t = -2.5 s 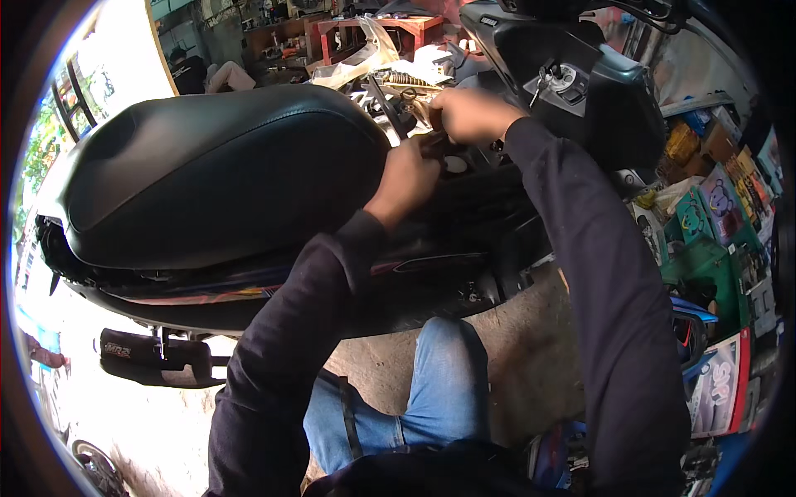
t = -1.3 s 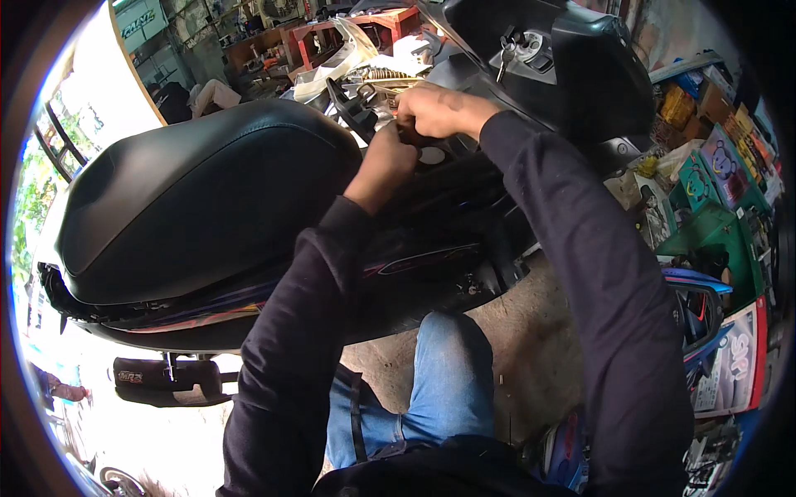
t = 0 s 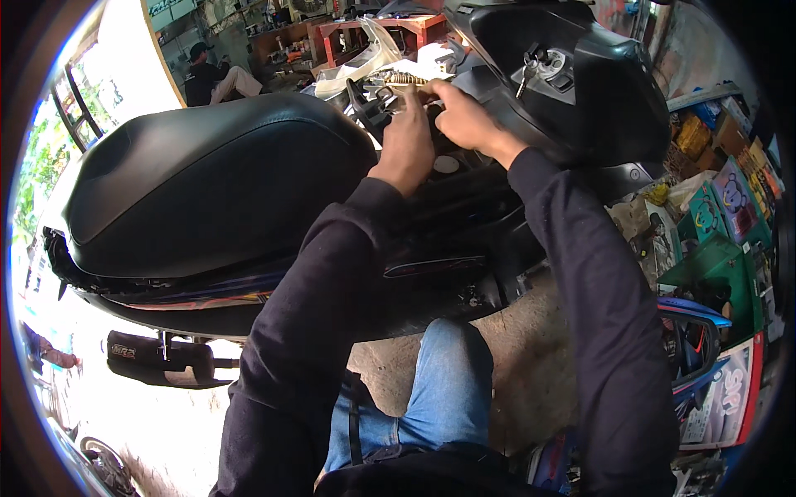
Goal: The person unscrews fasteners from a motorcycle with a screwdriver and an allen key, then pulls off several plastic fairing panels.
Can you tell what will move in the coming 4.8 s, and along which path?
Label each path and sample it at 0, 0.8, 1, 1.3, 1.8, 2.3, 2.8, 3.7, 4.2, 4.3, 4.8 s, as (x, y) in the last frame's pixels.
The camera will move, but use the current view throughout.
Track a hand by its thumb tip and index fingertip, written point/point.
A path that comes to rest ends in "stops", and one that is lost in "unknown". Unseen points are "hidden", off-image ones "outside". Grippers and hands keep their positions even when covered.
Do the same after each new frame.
green-handled screwdriver: (432, 114) hidden hidden hidden (432, 114) (414, 116) (414, 111) stops
long black fairing panel with red stripes: (373, 276) (373, 276) (373, 276) (373, 276) (373, 276) (373, 276) (373, 276) (373, 276) (373, 276) (342, 286) (337, 312)
left hand: (420, 133)/(406, 96) (439, 114)/(410, 108) (443, 118)/(415, 110) (431, 122)/(418, 116) (409, 102)/(430, 103) (398, 117)/(411, 108) (411, 113)/(408, 105) (418, 87)/(410, 87) stops
right hand: (437, 116)/(417, 102) (424, 181)/(434, 169) (424, 180)/(436, 169) (424, 182)/(437, 174) (427, 187)/(441, 179) (423, 176)/(430, 169) (433, 182)/(432, 174) (448, 169)/(440, 167) (443, 242)/(427, 209) (443, 243)/(429, 212) (435, 243)/(433, 232)

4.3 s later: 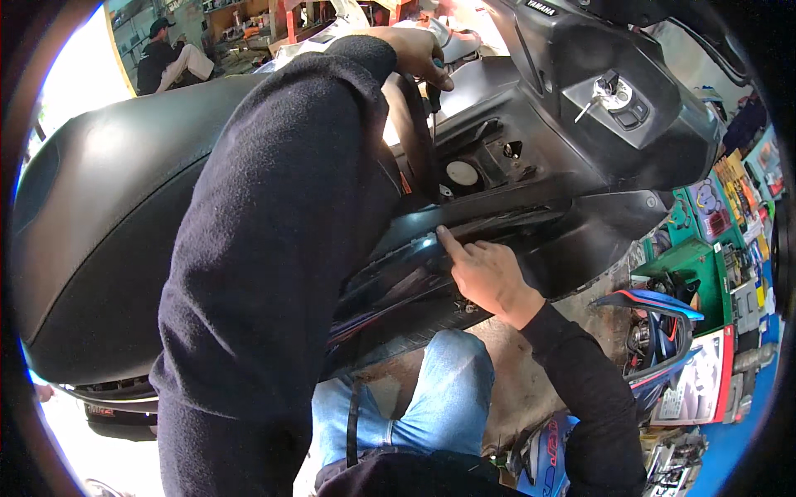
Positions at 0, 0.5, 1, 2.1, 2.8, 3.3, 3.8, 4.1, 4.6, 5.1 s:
green-handled screwdriver: (434, 103) (432, 100) (437, 106) (456, 65) (510, 56) (530, 78) (574, 116) (567, 140) (582, 150) (541, 165)
long black fairing panel with red stripes: (354, 326) (358, 360) (359, 364) (355, 376) stops
left hand: (445, 84)/(426, 82) (445, 85)/(429, 76) (449, 87)/(431, 80) (488, 60)/(461, 47) (527, 84)/(515, 46) (529, 106)/(519, 60) (500, 171)/(498, 151) (494, 193)/(496, 171) (499, 196)/(501, 174) (477, 209)/(484, 189)
right hand: (461, 263)/(447, 229) (457, 267)/(455, 253) (462, 267)/(462, 252) (518, 120)/(507, 114) (543, 69)/(527, 70) (537, 71)/(537, 76) (602, 99)/(619, 70) (598, 125)/(608, 94) (608, 137)/(621, 107) (559, 152)/(573, 117)

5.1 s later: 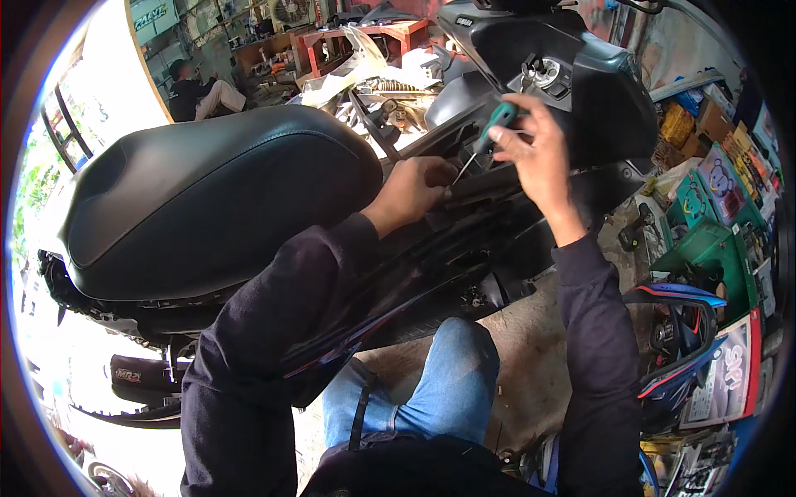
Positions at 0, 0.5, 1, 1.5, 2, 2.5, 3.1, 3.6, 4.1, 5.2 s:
green-handled screwdriver: (483, 144) (446, 166) (442, 172) (442, 182) (444, 192) (446, 201) (434, 168) (432, 172) (432, 169) (450, 116)
left hand: (447, 193)/(453, 177) (427, 210)/(433, 192) (426, 218)/(425, 195) (432, 221)/(429, 197) (429, 222)/(426, 197) (430, 224)/(424, 197) (435, 223)/(419, 201) (436, 223)/(421, 203) (438, 222)/(425, 202) (418, 208)/(408, 196)
right hand: (494, 130)/(502, 100) (449, 156)/(454, 127) (444, 172)/(446, 141) (450, 182)/(451, 152) (454, 195)/(457, 166) (460, 205)/(464, 180) (427, 156)/(436, 124) (420, 143)/(431, 136) (408, 131)/(425, 115) (442, 107)/(453, 104)

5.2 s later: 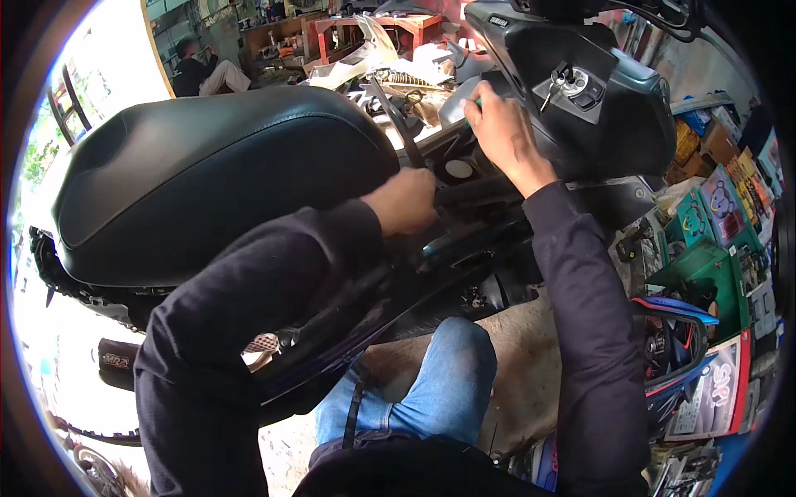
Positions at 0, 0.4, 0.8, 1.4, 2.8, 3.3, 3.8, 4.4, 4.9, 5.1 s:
green-handled screwdriver: (471, 114) (453, 118) (443, 115) (441, 122) (434, 124) (434, 123) (434, 121) (426, 119) (433, 117) (438, 119)
left hand: (431, 205)/(421, 192) (438, 109)/(404, 92) (392, 109)/(383, 92) (386, 98)/(381, 91) (393, 101)/(387, 90) (387, 106)/(389, 93) (389, 96)/(384, 96) (377, 98)/(382, 92) (384, 92)/(383, 88) (387, 91)/(390, 83)
right hand: (464, 104)/(475, 103) (444, 118)/(456, 115) (439, 113)/(450, 110) (439, 117)/(448, 111) (420, 102)/(433, 103) (413, 115)/(399, 110) (419, 109)/(418, 90) (422, 95)/(415, 86) (425, 92)/(424, 79) (434, 91)/(427, 83)

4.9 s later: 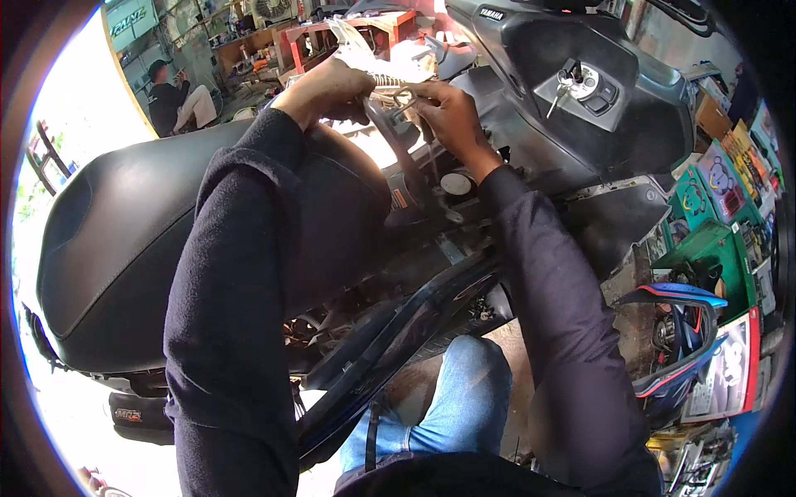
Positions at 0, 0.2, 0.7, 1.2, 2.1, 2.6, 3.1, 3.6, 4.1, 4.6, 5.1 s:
green-handled screwdriver: (427, 129) (432, 130) (456, 122) hidden hidden hidden (520, 158) (519, 167) (564, 163) (557, 167) (546, 205)
black plastic fuel lid cover: (400, 150) (404, 153) (399, 151) (404, 148) (424, 148) (429, 172) (440, 131) (437, 138) (462, 158) (481, 172) (518, 217)
left hand: (368, 105)/(367, 101) (371, 105)/(374, 95) (372, 94)/(362, 93) (369, 75)/(363, 87) (373, 71)/(369, 80) (410, 73)/(393, 75) (431, 70)/(412, 66) (410, 96)/(413, 83) (487, 102)/(454, 111) (496, 136)/(486, 127) (528, 203)/(525, 190)
right hand: (415, 101)/(412, 86) (425, 99)/(416, 90) (450, 85)/(435, 79) (448, 167)/(450, 163) (473, 166)/(461, 162) (460, 182)/(455, 168) (508, 155)/(508, 146) (506, 164)/(505, 154) (555, 159)/(554, 153) (548, 168)/(544, 162) (537, 207)/(534, 193)

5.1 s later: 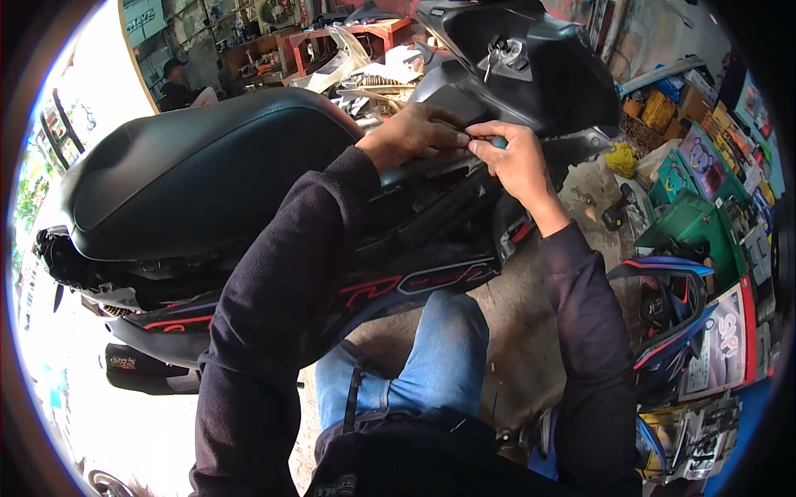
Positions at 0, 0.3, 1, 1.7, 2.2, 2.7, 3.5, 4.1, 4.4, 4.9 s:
green-handled screwdriver: (488, 142) (494, 180) (478, 230) (464, 291) (479, 300) (567, 324) (597, 355) (611, 349) (617, 345) (607, 375)
long black fairing panel with red stripes: (338, 296) (323, 303) (313, 287) (302, 329) (298, 347) (390, 218) (660, 169) (704, 181) (729, 221) (716, 221)
left hand: (469, 136)/(472, 134) (464, 208)/(451, 176) (405, 238)/(399, 189) (401, 281)/(391, 232) (410, 266)/(394, 209) (562, 248)/(577, 200) (649, 308)/(665, 290) (707, 294)/(728, 277) (688, 258)/(680, 230) (663, 213)/(650, 215)
right hand: (479, 142)/(478, 134) (476, 183)/(478, 174) (474, 234)/(476, 229) (439, 260)/(436, 264) (446, 272)/(445, 273) (560, 285)/(551, 281) (638, 323)/(627, 317) (654, 327)/(644, 317) (656, 331)/(645, 320) (619, 332)/(615, 331)

